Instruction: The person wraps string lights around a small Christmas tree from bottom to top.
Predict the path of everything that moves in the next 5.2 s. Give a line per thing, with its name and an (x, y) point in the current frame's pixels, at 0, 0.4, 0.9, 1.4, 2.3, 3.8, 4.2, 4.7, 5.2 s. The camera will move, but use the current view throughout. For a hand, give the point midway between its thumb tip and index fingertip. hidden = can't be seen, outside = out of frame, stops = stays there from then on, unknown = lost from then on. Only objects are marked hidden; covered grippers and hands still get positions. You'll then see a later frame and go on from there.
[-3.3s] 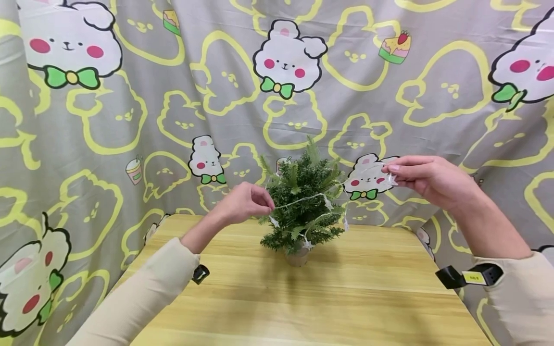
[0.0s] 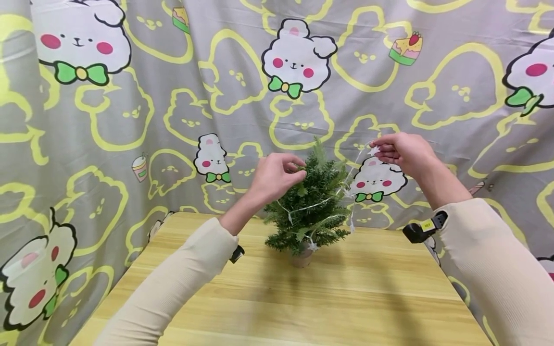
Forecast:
white star string lights: (327, 200) (326, 200) (324, 200) (318, 202) stops
right hand: (375, 139) (367, 133) (346, 131) (318, 137) (308, 146) (326, 156) (321, 160) (319, 166) (320, 169)

